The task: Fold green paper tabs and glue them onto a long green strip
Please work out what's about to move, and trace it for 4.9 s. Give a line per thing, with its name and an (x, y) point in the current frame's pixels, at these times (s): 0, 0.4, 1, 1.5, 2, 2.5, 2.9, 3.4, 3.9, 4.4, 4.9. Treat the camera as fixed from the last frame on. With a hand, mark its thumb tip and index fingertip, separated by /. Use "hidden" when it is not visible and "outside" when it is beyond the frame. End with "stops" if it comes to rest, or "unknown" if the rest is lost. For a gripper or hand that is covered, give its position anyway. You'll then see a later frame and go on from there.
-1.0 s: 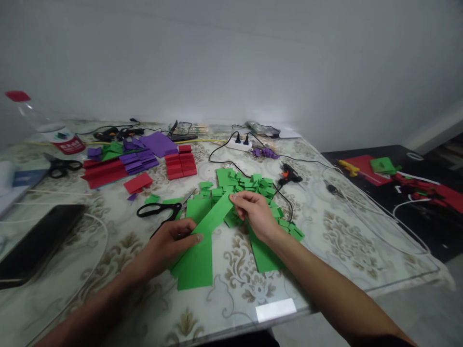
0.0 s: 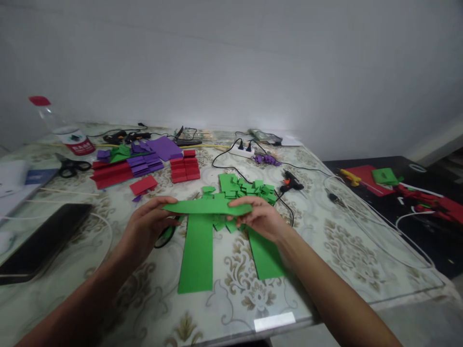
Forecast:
long green paper strip: (208, 206) (200, 280) (188, 274) (187, 274) (183, 273) (177, 267) (178, 270) (175, 280) stops
left hand: (172, 210)/(174, 204) (196, 229)/(194, 214) (199, 229)/(204, 226) (203, 228)/(205, 231) (204, 230)/(208, 235) (210, 238)/(202, 249) (212, 242)/(202, 248) (206, 233)/(204, 243) (207, 234)/(203, 244) (205, 236)/(201, 246) (206, 238)/(202, 248)
right hand: (247, 218)/(231, 204) (211, 248)/(211, 246) (210, 229)/(213, 231) (211, 227)/(213, 228) (209, 232)/(213, 228) (209, 235)/(214, 230) (209, 231)/(212, 230) (207, 238)/(212, 230) (205, 245)/(209, 234) (206, 244)/(207, 236) (209, 240)/(206, 240)

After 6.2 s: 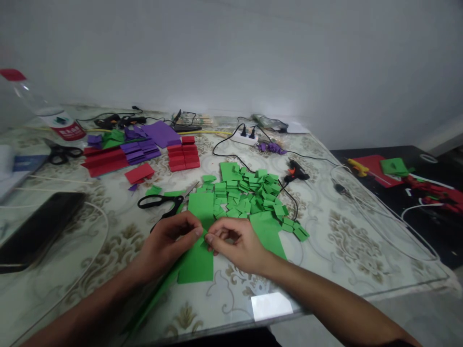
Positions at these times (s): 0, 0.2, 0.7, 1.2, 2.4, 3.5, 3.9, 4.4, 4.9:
long green paper strip: (171, 277) (172, 274) (175, 263) (173, 275) (184, 258) (200, 236) (200, 242) (205, 233) (204, 232)
right hand: (202, 242)/(206, 241) (205, 235)/(208, 236) (208, 228)/(216, 227) (204, 231)/(210, 231) (209, 228)/(211, 227) (209, 224)/(211, 222) (205, 230)/(208, 228) (212, 217)/(215, 220) (213, 216)/(217, 219)

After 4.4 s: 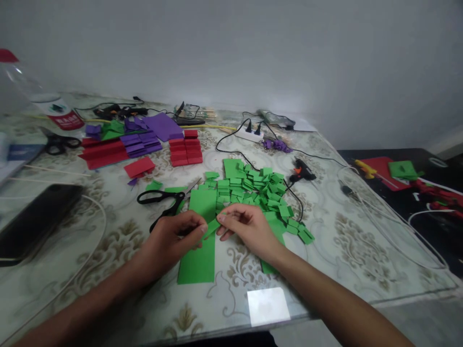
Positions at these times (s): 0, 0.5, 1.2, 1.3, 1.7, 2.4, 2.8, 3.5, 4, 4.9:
long green paper strip: (207, 232) (207, 232) (209, 231) (209, 229) (212, 226) (215, 221) (221, 214) (226, 214) (230, 215) (225, 214)
right hand: (215, 217)/(218, 219) (217, 216)/(220, 218) (213, 220)/(215, 233) (215, 218)/(218, 230) (211, 223)/(212, 235) (214, 221)/(213, 232) (216, 220)/(215, 228) (214, 220)/(212, 232) (209, 226)/(216, 241) (211, 219)/(220, 236)

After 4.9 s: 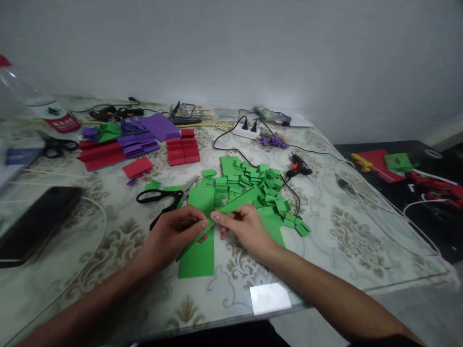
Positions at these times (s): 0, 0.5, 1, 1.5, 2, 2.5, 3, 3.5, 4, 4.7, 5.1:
long green paper strip: (223, 210) (220, 208) (221, 206) (227, 199) (232, 202) (235, 202) (237, 200) (236, 194) (225, 205) (217, 213) (215, 217)
left hand: (209, 221)/(208, 228) (206, 220)/(205, 226) (206, 219)/(202, 225) (204, 216)/(200, 223) (209, 220)/(207, 228) (208, 221)/(206, 232) (206, 222)/(205, 230) (203, 219)/(199, 227) (207, 223)/(207, 229) (206, 223)/(207, 230) (207, 225)/(203, 232)
right hand: (209, 215)/(219, 232) (221, 201)/(233, 215) (229, 192)/(239, 205) (249, 176)/(249, 182) (215, 206)/(215, 226) (211, 214)/(213, 230) (211, 216)/(212, 230) (225, 198)/(230, 211) (208, 217)/(220, 228) (205, 220)/(222, 229) (228, 194)/(239, 207)

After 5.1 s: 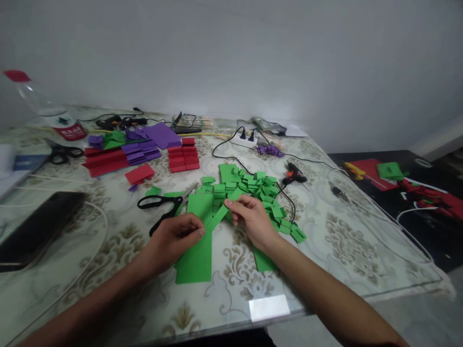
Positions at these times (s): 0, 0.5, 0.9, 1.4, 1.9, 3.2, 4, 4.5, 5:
long green paper strip: (213, 222) (192, 260) (191, 259) (217, 212) (222, 202) (211, 221) (208, 233) (208, 238) (208, 231)
left hand: (205, 229)/(201, 237) (206, 231)/(201, 240) (206, 232)/(201, 240) (200, 223)/(196, 231) (196, 219)/(191, 226) (209, 232)/(208, 229) (211, 236)/(198, 234) (211, 235)/(204, 216) (211, 238)/(211, 219)
right hand: (225, 200)/(236, 212) (212, 214)/(219, 222) (216, 209)/(214, 217) (239, 185)/(245, 194) (239, 184)/(242, 192) (210, 223)/(217, 216) (200, 232)/(216, 229) (209, 219)/(224, 215) (211, 215)/(225, 210)

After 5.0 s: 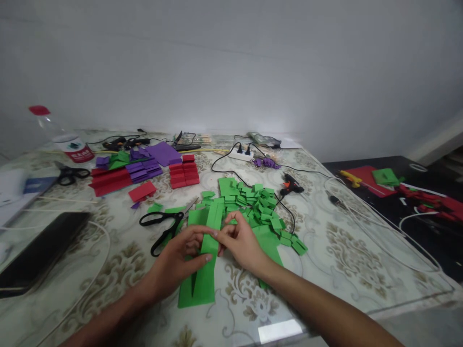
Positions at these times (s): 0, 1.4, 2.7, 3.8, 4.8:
long green paper strip: (209, 247) (203, 228) (203, 239) stops
left hand: (212, 253)/(212, 234) (190, 224)/(190, 209) (195, 239)/(185, 243) (192, 237)/(191, 235) (191, 236)/(185, 239)
right hand: (212, 229)/(225, 224) (210, 237)/(214, 246) (211, 237)/(212, 243) (213, 232)/(220, 233) (215, 232)/(220, 231)

